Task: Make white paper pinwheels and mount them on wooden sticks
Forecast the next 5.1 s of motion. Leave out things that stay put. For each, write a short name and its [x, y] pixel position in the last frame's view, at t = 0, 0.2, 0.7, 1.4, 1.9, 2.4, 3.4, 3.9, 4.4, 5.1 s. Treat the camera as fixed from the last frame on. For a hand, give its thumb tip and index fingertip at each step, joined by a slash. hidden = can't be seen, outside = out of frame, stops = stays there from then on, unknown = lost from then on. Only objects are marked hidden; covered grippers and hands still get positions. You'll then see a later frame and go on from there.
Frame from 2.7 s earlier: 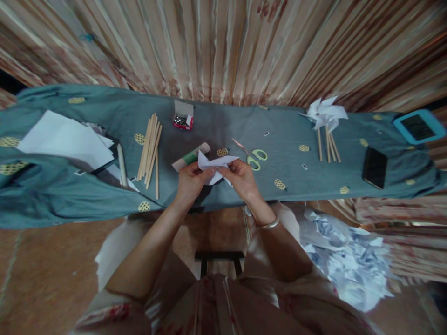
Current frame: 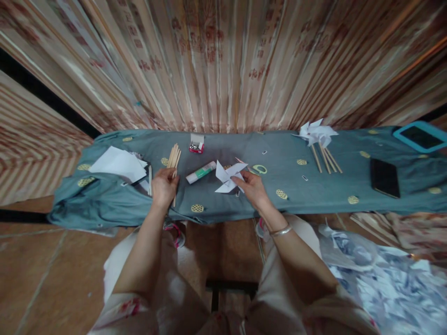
white paper pinwheel: [230, 177] [232, 176] [232, 180] [230, 210] [225, 203] [223, 200] [224, 208] [225, 209] [227, 203] [224, 200]
wooden stick: hidden [175, 167] [191, 176] [224, 209] [226, 212] [225, 212] [225, 226] [225, 227] [226, 225] [227, 236]
left hand: [177, 176]/[177, 170] [176, 177]/[175, 170] [190, 184]/[190, 181] [224, 219]/[224, 220] [224, 221]/[225, 219] [223, 219]/[226, 223] [225, 226]/[228, 230] [225, 226]/[228, 229] [228, 227]/[231, 233] [231, 234]/[231, 231]
right hand: [230, 178]/[231, 178] [233, 177]/[234, 178] [235, 182]/[236, 183] [234, 209]/[232, 211] [234, 202]/[228, 202] [233, 199]/[227, 199] [234, 207]/[227, 205] [235, 207]/[228, 206] [231, 201]/[229, 202] [228, 199]/[229, 200]

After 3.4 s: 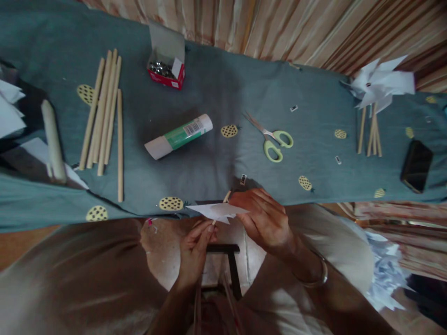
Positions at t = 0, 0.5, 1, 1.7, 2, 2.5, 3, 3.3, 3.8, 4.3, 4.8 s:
white paper pinwheel: [219, 212] [220, 212] [223, 197] [216, 187] [217, 191] [219, 195] [216, 192] [222, 194] [226, 181] [223, 170] [226, 172]
wooden stick: [214, 222] [214, 223] [217, 224] [220, 252] [222, 254] [225, 258] [224, 242] [221, 241] [220, 225] [216, 218] [218, 223]
left hand: [215, 225]/[218, 227] [215, 225]/[218, 224] [220, 230]/[222, 232] [229, 257]/[225, 238] [231, 261]/[226, 239] [233, 264]/[229, 242] [214, 244]/[207, 225] [218, 214]/[219, 205] [223, 194]/[221, 193] [213, 179]/[210, 178] [213, 177]/[211, 179]
right hand: [237, 210]/[225, 208] [238, 208]/[227, 207] [230, 197]/[227, 195] [224, 187]/[224, 187] [225, 190]/[227, 194] [224, 195]/[233, 198] [222, 192]/[226, 194] [223, 190]/[224, 189] [225, 180]/[226, 179] [222, 173]/[223, 169] [226, 177]/[227, 170]

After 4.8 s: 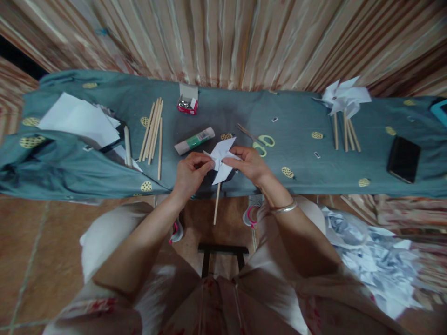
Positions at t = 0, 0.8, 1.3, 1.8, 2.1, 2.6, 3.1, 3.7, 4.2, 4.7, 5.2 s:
white paper pinwheel: [222, 160] [224, 160] [225, 160] [227, 160] [227, 160] [227, 162] [227, 163] [231, 157] stops
wooden stick: [218, 194] [220, 195] [224, 195] [224, 194] [224, 194] [225, 195] [227, 196] [224, 197] [230, 199] [226, 199] [225, 199]
left hand: [214, 163]/[213, 165] [214, 161]/[212, 164] [217, 162]/[216, 165] [216, 161]/[215, 165] [216, 161]/[214, 164] [217, 162]/[216, 165] [220, 164]/[219, 168] [222, 154]/[218, 159] [224, 149]/[219, 154] [219, 151]/[218, 155] [218, 153]/[217, 155]
right hand: [221, 161]/[224, 160] [224, 160]/[224, 158] [224, 162]/[225, 160] [227, 161]/[226, 158] [226, 160]/[226, 158] [226, 163]/[226, 159] [226, 164]/[227, 163] [230, 157]/[229, 153] [234, 153]/[233, 151] [232, 155]/[231, 152] [231, 155]/[232, 153]

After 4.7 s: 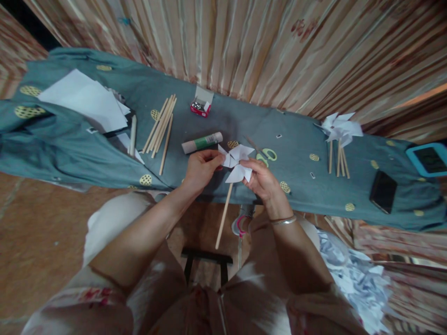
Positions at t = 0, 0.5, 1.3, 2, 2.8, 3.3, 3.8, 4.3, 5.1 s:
white paper pinwheel: [236, 162] [236, 163] [235, 165] [234, 166] [233, 166] [230, 163] [230, 158] [239, 146] [242, 129]
wooden stick: [226, 204] [225, 204] [226, 204] [226, 202] [226, 197] [227, 195] [228, 193] [231, 181] [229, 165]
left hand: [228, 156]/[225, 159] [226, 158]/[223, 160] [226, 159]/[224, 162] [229, 163]/[227, 166] [229, 164]/[226, 165] [226, 162]/[224, 164] [229, 158]/[222, 153] [238, 170]/[231, 166] [237, 168]/[228, 169]
right hand: [239, 162]/[238, 159] [238, 162]/[238, 160] [235, 164]/[237, 161] [234, 166]/[234, 163] [233, 166]/[232, 160] [229, 163]/[227, 161] [230, 156]/[228, 157] [240, 142]/[237, 148] [254, 129]/[248, 136]

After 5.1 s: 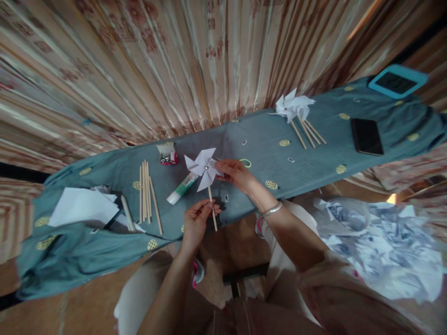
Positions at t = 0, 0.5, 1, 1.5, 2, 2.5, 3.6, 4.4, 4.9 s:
white paper pinwheel: [205, 167] [203, 165] [201, 164] [210, 165] [208, 164] [212, 163] [223, 167] [228, 168] [230, 170]
wooden stick: [211, 200] [210, 196] [210, 195] [214, 198] [212, 196] [215, 197] [221, 201] stops
left hand: [216, 202]/[214, 201] [215, 198]/[211, 197] [215, 197]/[211, 196] [218, 199]/[217, 199] [216, 197]/[214, 197] [219, 199]/[218, 199] [226, 203]/[224, 203] stops
right hand: [213, 165]/[213, 168] [213, 168]/[216, 173] [206, 176]/[213, 183] [223, 156]/[224, 160] [220, 161]/[226, 167] [225, 155]/[224, 156] [228, 152]/[226, 151] [228, 151]/[232, 157] [230, 148]/[230, 155]

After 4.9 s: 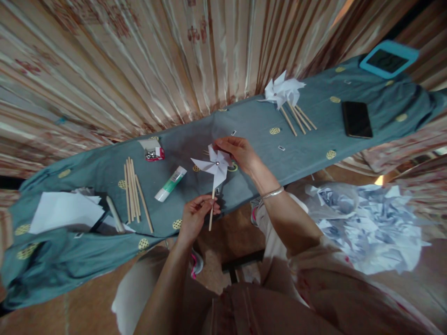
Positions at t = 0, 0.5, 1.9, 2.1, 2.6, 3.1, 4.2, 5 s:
white paper pinwheel: [217, 163] [217, 163] [199, 158] [197, 158] [199, 158] [198, 158] [189, 155] [186, 155]
wooden stick: [213, 197] [213, 198] [203, 192] [203, 192] [204, 193] [204, 192] [199, 189] [197, 189]
left hand: [218, 198]/[216, 199] [218, 199]/[216, 200] [208, 194]/[206, 194] [207, 194]/[206, 194] [208, 194]/[207, 194] [209, 194]/[207, 194] [202, 189]/[202, 189] [201, 189]/[201, 188]
right hand: [214, 140]/[216, 147] [216, 142]/[219, 139] [209, 150]/[216, 152] [205, 153]/[212, 156] [203, 160]/[206, 156] [202, 163]/[204, 157] [200, 160]/[205, 165] [191, 171]/[200, 177]

